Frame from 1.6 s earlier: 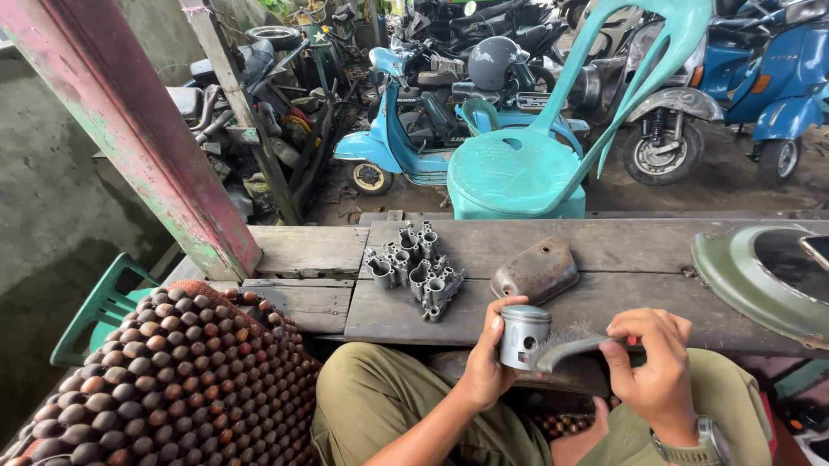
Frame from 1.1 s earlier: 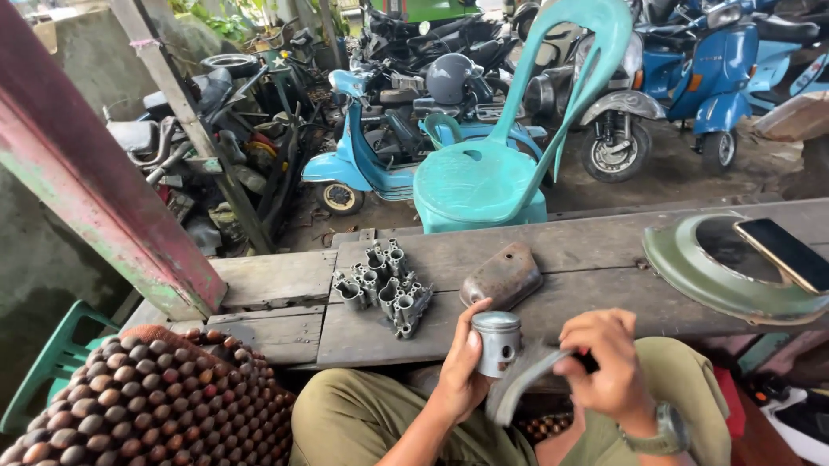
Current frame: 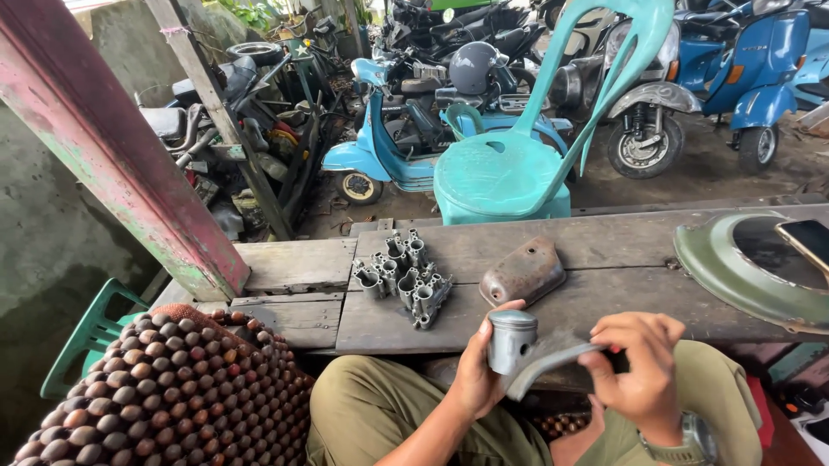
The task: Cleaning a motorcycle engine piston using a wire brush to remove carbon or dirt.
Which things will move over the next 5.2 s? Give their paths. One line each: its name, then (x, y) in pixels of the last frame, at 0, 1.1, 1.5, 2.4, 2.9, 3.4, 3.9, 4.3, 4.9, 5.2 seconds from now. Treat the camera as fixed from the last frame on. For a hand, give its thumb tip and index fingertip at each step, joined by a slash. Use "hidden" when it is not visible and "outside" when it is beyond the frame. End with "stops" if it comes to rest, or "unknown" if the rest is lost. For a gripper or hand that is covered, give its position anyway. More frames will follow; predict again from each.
red-handled wire brush: (557, 356) (569, 355) (586, 345) (556, 363) (569, 358) (587, 336) (551, 370) (538, 387) (586, 345) (544, 393)
right hand: (586, 354)/(597, 344) (593, 354)/(604, 344) (614, 340)/(623, 335) (585, 361)/(594, 355) (600, 354)/(611, 344) (618, 331)/(630, 332) (580, 365)/(594, 354) (564, 385)/(579, 366) (612, 350)/(626, 344) (571, 391)/(584, 373)

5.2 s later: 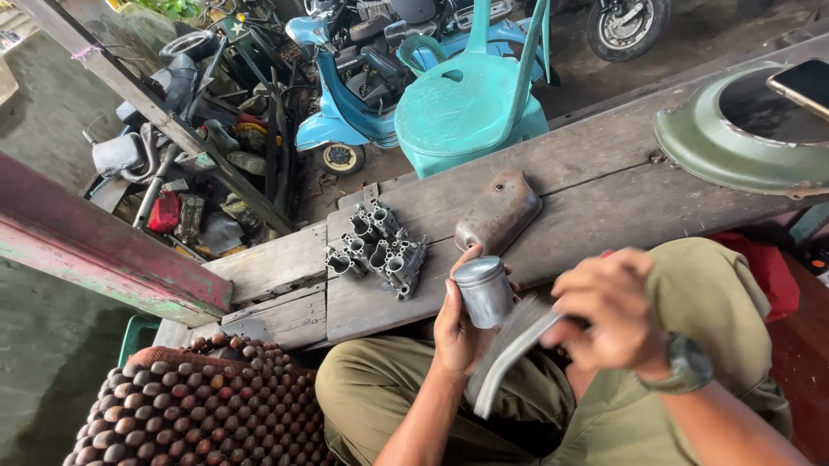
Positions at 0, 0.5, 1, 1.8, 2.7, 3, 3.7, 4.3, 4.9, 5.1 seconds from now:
red-handled wire brush: (518, 343) (545, 299) (519, 334) (513, 350) (522, 325) (530, 307) (525, 313) (524, 317) (511, 340) (512, 338)
right hand: (544, 335)/(557, 311) (573, 296)/(591, 277) (541, 329)/(557, 304) (540, 345)/(551, 313) (550, 315)/(569, 296) (560, 299)/(578, 284) (555, 306)/(574, 288) (553, 309)/(569, 291) (538, 327)/(554, 305) (539, 325)/(556, 307)

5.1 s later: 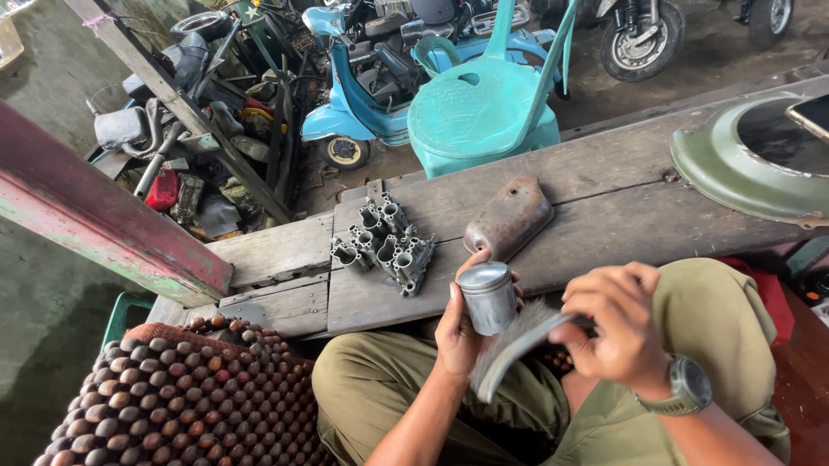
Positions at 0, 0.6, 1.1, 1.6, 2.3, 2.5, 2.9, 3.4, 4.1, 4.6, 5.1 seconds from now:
silver engine piston: (488, 298) (484, 297) (486, 298) (480, 297) (485, 297) (483, 299) (485, 298) (490, 300) (489, 299) (486, 298) (468, 288)
red-handled wire brush: (523, 342) (538, 317) (521, 348) (532, 327) (522, 340) (534, 323) (540, 314) (519, 353) (518, 352) (539, 321) (627, 254)
left hand: (454, 285)/(489, 253) (448, 284)/(483, 252) (452, 283)/(487, 253) (444, 282)/(480, 249) (450, 285)/(484, 253) (447, 285)/(485, 254) (450, 285)/(485, 253) (454, 288)/(487, 253) (456, 285)/(491, 254) (451, 285)/(486, 253) (431, 280)/(465, 245)
right hand: (553, 331)/(570, 315) (568, 310)/(585, 297) (551, 339)/(565, 317) (562, 321)/(578, 306) (557, 329)/(573, 308) (563, 317)/(581, 301) (571, 309)/(588, 297) (541, 346)/(560, 322) (549, 342)/(561, 320) (567, 316)/(583, 299) (659, 252)/(656, 254)

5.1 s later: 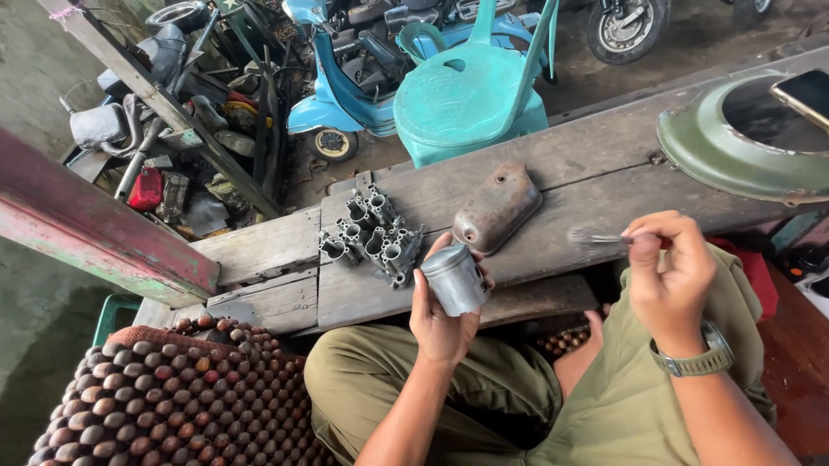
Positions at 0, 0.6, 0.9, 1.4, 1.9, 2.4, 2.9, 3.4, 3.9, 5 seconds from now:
silver engine piston: (455, 278) (476, 288) (482, 289) (484, 291) (484, 291) (486, 294) (488, 294) (487, 296) (491, 297) (508, 219)
red-handled wire brush: (611, 239) (514, 316) (527, 301) (512, 327) (529, 300) (522, 320) (526, 310) (526, 312) (525, 324) (638, 191)
left hand: (417, 271)/(451, 235) (439, 277)/(474, 242) (444, 278)/(479, 244) (448, 280)/(485, 247) (450, 286)/(484, 248) (458, 287)/(488, 250) (458, 286)/(491, 250) (453, 286)/(491, 252) (460, 281)/(495, 253) (498, 206)/(519, 200)
right hand: (642, 236)/(639, 238) (538, 308)/(557, 292) (550, 299)/(568, 284) (539, 319)/(554, 296) (558, 294)/(573, 279) (551, 312)/(566, 289) (557, 302)/(572, 284) (557, 303)/(573, 283) (553, 316)/(568, 292) (648, 221)/(637, 214)

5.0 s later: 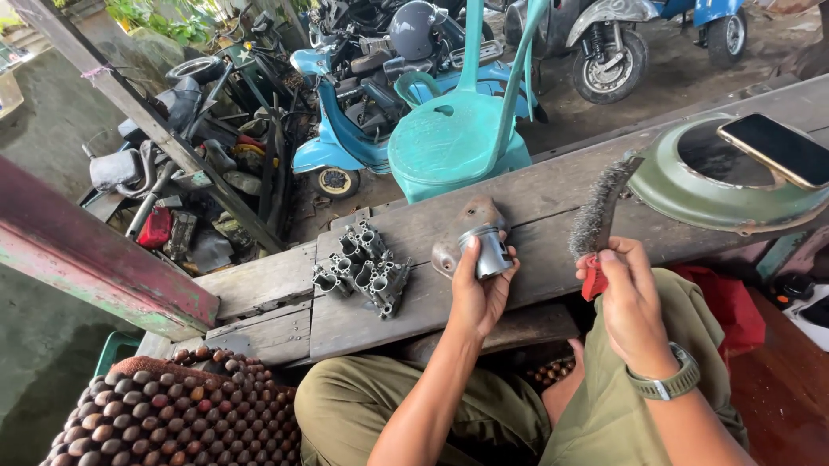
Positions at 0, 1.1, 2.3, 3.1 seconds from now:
silver engine piston: (486, 251) (475, 301) (464, 302) (471, 303)
red-handled wire brush: (597, 224) (555, 258) (545, 262) (539, 266)
left hand: (475, 239)/(495, 233) (442, 298)/(487, 267) (433, 286)/(483, 257) (442, 289)/(483, 256)
right hand: (608, 250)/(599, 245) (570, 295)/(569, 284) (559, 297)/(560, 287) (553, 299)/(555, 288)

